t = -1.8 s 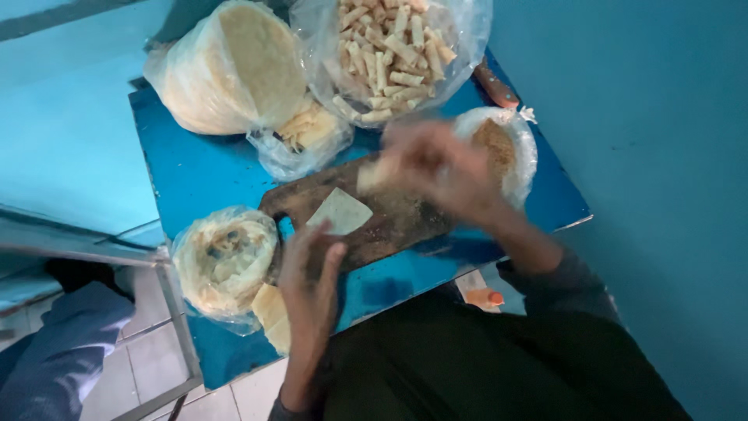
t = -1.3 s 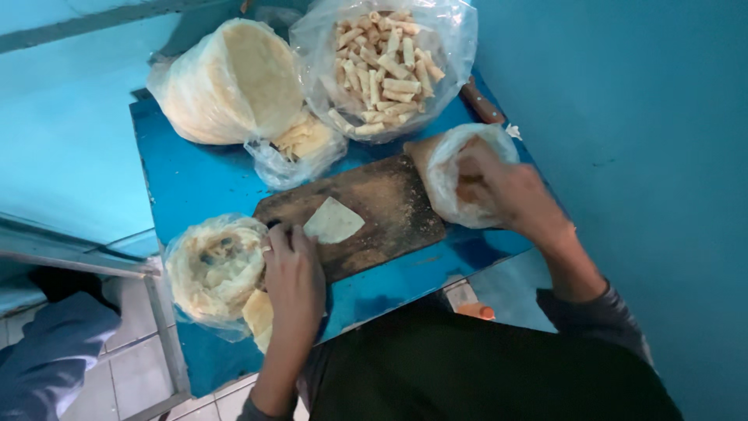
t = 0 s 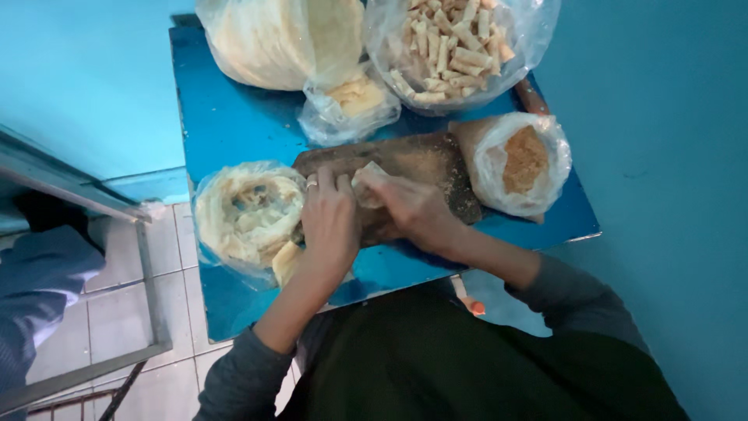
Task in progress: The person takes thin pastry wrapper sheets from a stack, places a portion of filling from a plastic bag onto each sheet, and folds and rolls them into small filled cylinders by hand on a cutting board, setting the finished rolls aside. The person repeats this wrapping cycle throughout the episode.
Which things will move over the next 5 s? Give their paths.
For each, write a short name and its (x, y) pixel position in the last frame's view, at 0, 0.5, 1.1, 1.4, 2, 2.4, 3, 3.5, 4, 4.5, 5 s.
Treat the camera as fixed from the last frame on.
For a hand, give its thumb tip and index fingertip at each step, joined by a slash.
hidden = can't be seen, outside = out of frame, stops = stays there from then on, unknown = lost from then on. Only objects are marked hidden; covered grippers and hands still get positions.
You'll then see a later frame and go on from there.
left hand: (345, 199)/(345, 186) (360, 186)/(356, 178) (361, 191)/(362, 176) (360, 191)/(359, 183) (355, 211)/(358, 201) (352, 211)/(360, 197) (361, 204)/(367, 192) (365, 179)/(368, 166) (359, 190)/(367, 173) (362, 177)/(362, 170) (367, 193)/(371, 179)
right hand: (369, 233)/(366, 176) (407, 192)/(409, 148) (395, 192)/(399, 151) (377, 193)/(382, 156) (383, 195)/(385, 168) (388, 210)/(383, 192) (388, 217)/(386, 189) (381, 190)/(390, 176) (384, 189)/(391, 179) stops

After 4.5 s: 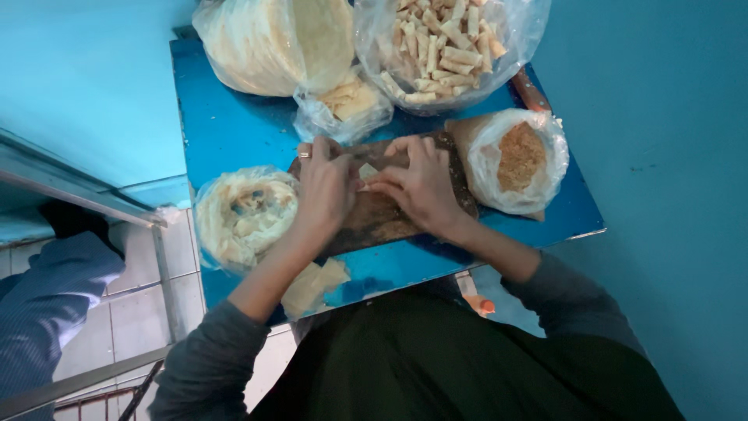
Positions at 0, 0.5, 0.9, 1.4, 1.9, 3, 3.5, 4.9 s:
triangular pastry wrapper: (367, 179) (370, 182) (372, 184) (373, 182) (367, 184) (384, 220) (382, 210) hidden
small stack of cut pastry wrappers: (313, 285) (313, 285) (313, 285) (313, 285) (313, 285) (313, 285) (313, 285) (286, 270)
left hand: (352, 180)/(353, 173) (357, 196)/(361, 182) (358, 194)/(363, 182) (364, 194)/(365, 180) (349, 182)/(342, 145) (365, 223)/(363, 204) (367, 215)/(360, 210) (227, 288)/(207, 274)
right hand: (375, 190)/(379, 181) (378, 190)/(383, 181) (382, 192)/(384, 183) (382, 187)/(385, 174) (371, 171)/(379, 164) (388, 215)/(378, 209) (382, 217)/(375, 201) (336, 276)/(321, 266)

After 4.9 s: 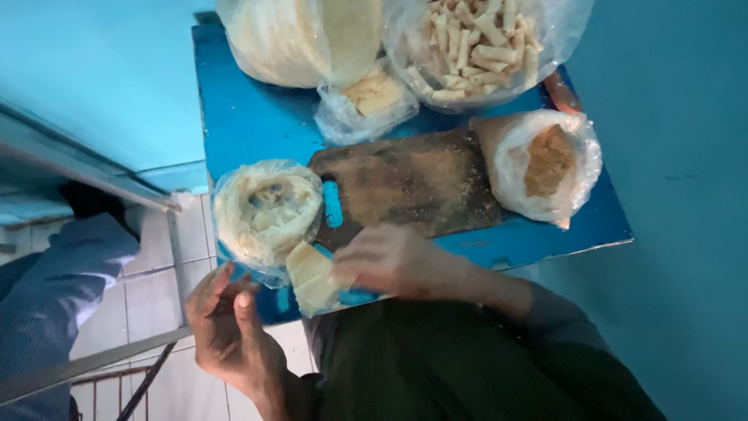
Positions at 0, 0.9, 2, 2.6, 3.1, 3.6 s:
small stack of cut pastry wrappers: (313, 278) (307, 269) (446, 193) (400, 221) (349, 238) (332, 258)
triangular pastry wrapper: hidden hidden hidden hidden (379, 224) (392, 235)
left hand: (247, 287)/(228, 272) (272, 280)/(260, 266) (332, 262)/(323, 243) (335, 268)/(328, 247) (332, 257)/(348, 236) (323, 268)/(318, 242)
right hand: (356, 279)/(342, 268) (325, 287)/(318, 265) (471, 215)/(457, 190) (422, 208)/(416, 196) (390, 274)/(369, 263) (411, 231)/(402, 216)

